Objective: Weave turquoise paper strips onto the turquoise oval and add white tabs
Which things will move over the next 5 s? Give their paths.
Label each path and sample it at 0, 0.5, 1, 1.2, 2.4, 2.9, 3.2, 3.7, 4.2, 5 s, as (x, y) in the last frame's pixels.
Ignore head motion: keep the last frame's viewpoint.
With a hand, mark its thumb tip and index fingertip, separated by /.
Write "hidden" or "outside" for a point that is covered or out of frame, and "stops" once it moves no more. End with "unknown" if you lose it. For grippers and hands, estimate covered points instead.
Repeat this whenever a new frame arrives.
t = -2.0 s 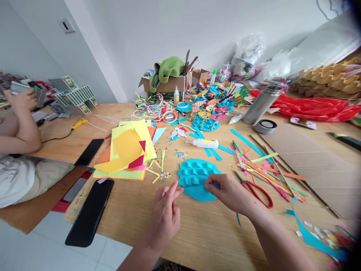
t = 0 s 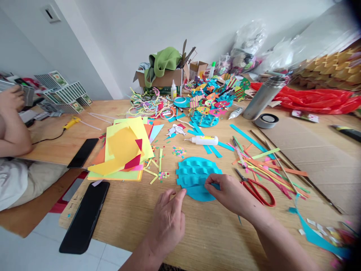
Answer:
left hand: (176, 209)/(186, 190) (177, 210)/(187, 190) (177, 210)/(189, 191) (177, 210)/(189, 191) (180, 203)/(190, 188) (185, 201)/(195, 190) (191, 196)/(195, 185) (192, 193)/(196, 182) (192, 195)/(196, 186) (198, 208)/(201, 193)

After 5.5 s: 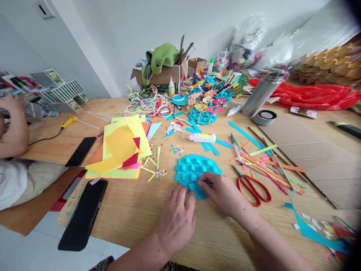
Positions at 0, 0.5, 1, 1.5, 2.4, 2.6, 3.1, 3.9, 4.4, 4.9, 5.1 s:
long turquoise paper strip: (206, 184) (206, 184) (205, 184) (204, 185) (204, 185) (204, 185) (204, 184) (214, 184) stops
left hand: (192, 205)/(195, 194) (187, 209)/(195, 188) (190, 208)/(197, 188) stops
right hand: (200, 181)/(200, 187) (201, 181)/(200, 186) (200, 182)/(199, 187) (200, 182)/(199, 187) (200, 182)/(199, 188) (199, 181)/(199, 188) (200, 180)/(201, 190) (219, 186)/(210, 186) (213, 186)/(207, 182) stops

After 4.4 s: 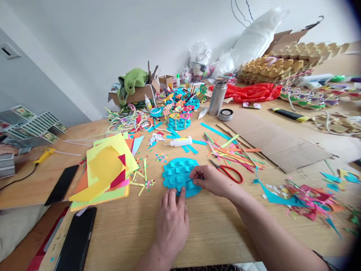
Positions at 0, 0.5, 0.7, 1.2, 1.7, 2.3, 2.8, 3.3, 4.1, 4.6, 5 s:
long turquoise paper strip: (196, 180) (196, 182) (196, 182) (196, 183) (196, 187) (195, 187) (195, 186) (195, 187) (192, 185) stops

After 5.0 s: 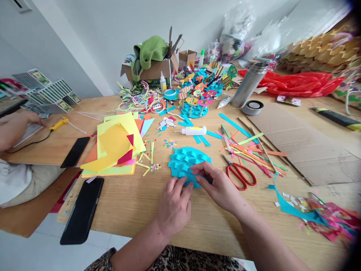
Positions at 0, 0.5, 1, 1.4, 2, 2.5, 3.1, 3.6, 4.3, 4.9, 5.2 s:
long turquoise paper strip: (197, 177) (200, 177) (200, 178) (199, 177) (198, 177) (198, 177) (203, 179) (203, 181) stops
left hand: (184, 196)/(194, 183) (183, 196)/(192, 183) (185, 197)/(195, 181) (188, 197)/(195, 180) (189, 198)/(195, 180) (189, 197)/(196, 180) (188, 198)/(196, 180) (187, 198)/(196, 179) (187, 198)/(196, 180) (185, 198)/(196, 179) (184, 198)/(197, 177)
right hand: (197, 176)/(191, 172) (200, 177)/(194, 173) (199, 177)/(193, 174) (199, 177)/(192, 175) (199, 176)/(193, 175) (200, 176)/(195, 175) (208, 175)/(209, 175) (210, 178)/(209, 177) (208, 178)/(207, 178) (212, 180)/(210, 183) (212, 181)/(214, 187)

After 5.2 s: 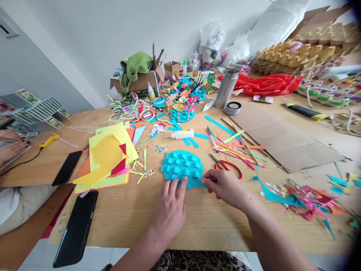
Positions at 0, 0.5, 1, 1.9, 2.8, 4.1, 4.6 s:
left hand: (178, 200)/(188, 177) (182, 189)/(186, 179) (190, 186)/(190, 190) (190, 194)/(196, 183) stops
right hand: (202, 179)/(204, 186) (200, 182)/(204, 187) (196, 182)/(201, 185) (198, 180)/(201, 182) stops

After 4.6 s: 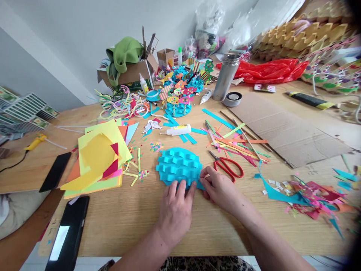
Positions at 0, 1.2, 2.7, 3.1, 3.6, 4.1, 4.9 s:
left hand: (187, 198)/(196, 182) (180, 199)/(188, 183) (182, 199)/(189, 185) (182, 199)/(189, 185) (165, 193)/(173, 177) (155, 185)/(157, 169) (171, 197)/(177, 177)
right hand: (202, 179)/(201, 180) (201, 188)/(196, 185) (198, 195)/(192, 186) (198, 194)/(191, 185) (199, 194)/(194, 183) (213, 172)/(213, 157) (195, 193)/(187, 177)

